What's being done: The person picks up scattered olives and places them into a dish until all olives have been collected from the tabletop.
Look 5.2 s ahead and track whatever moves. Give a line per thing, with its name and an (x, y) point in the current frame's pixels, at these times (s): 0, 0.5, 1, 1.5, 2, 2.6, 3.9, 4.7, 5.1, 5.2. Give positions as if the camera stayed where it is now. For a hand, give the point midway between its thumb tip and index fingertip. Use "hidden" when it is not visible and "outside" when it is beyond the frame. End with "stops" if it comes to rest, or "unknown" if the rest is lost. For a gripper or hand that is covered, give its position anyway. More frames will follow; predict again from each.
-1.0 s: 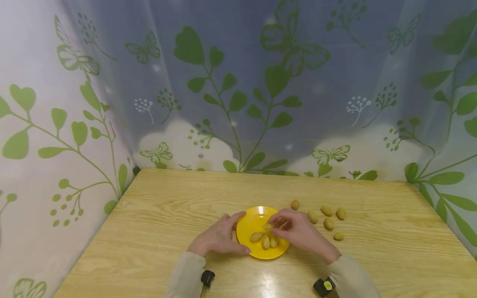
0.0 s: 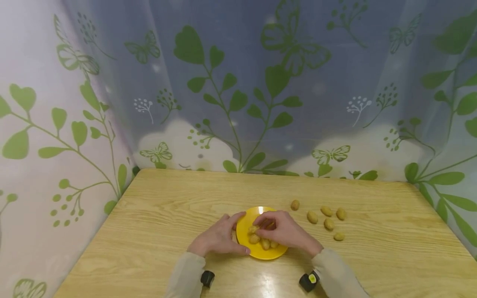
right hand: (254, 226) (255, 229) (255, 227) (260, 224) (268, 223) (285, 222) (318, 219) (336, 224) (340, 227) (339, 228)

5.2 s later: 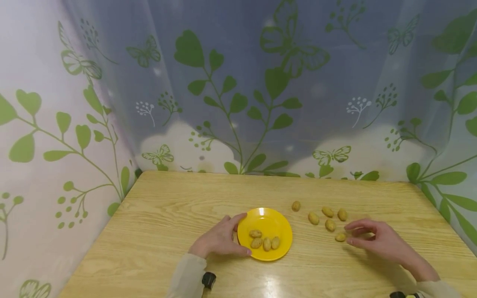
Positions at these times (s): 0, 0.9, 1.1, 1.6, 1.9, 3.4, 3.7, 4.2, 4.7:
green olive: (341, 237) (341, 237) (341, 238) (341, 238) (341, 238) (327, 232) (319, 232) (304, 232) (293, 230)
right hand: (341, 229) (335, 233) (335, 233) (335, 234) (335, 233) (322, 229) (314, 229) (300, 228) (290, 226)

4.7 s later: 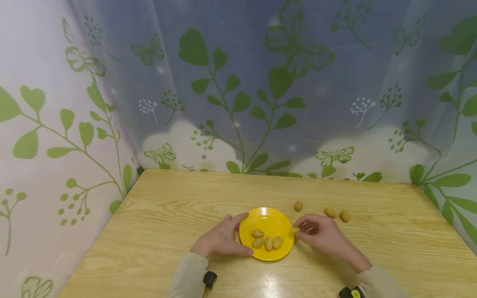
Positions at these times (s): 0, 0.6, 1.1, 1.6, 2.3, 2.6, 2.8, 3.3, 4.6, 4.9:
green olive: (295, 230) (285, 228) (275, 226) (267, 225) (260, 225) stops
right hand: (292, 227) (282, 226) (274, 224) (266, 223) (261, 222) (260, 223) (260, 223) (265, 222) (293, 221) (300, 221)

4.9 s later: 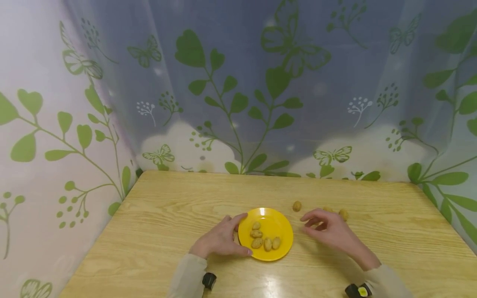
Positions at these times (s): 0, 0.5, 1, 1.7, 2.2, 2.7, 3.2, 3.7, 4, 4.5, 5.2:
green olive: (331, 225) (331, 225) (331, 225) (331, 225) (331, 225) (332, 225) (332, 226) (330, 226) (326, 227) (317, 229) (304, 228)
right hand: (298, 221) (307, 221) (317, 218) (325, 218) (325, 221) (324, 222) (325, 222) (323, 222) (320, 223) (311, 224) (300, 224)

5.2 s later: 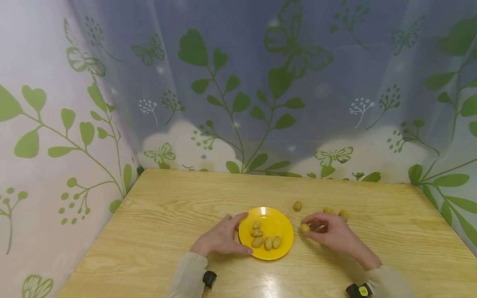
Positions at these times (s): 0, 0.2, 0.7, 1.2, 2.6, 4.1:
green olive: (305, 228) (299, 228) (290, 225) (279, 222) (262, 221) (262, 221)
right hand: (300, 224) (296, 224) (287, 223) (276, 220) (259, 220) (272, 219)

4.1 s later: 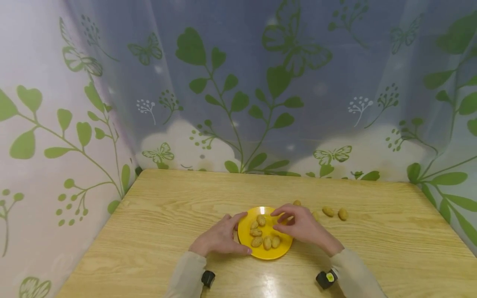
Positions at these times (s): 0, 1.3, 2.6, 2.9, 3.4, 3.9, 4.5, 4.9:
green olive: (315, 215) hidden (314, 217) (314, 218) (314, 219) (311, 221) (304, 224) (297, 223)
right hand: (271, 219) (300, 218) (307, 214) (307, 214) (308, 216) (306, 218) (300, 220) (293, 219)

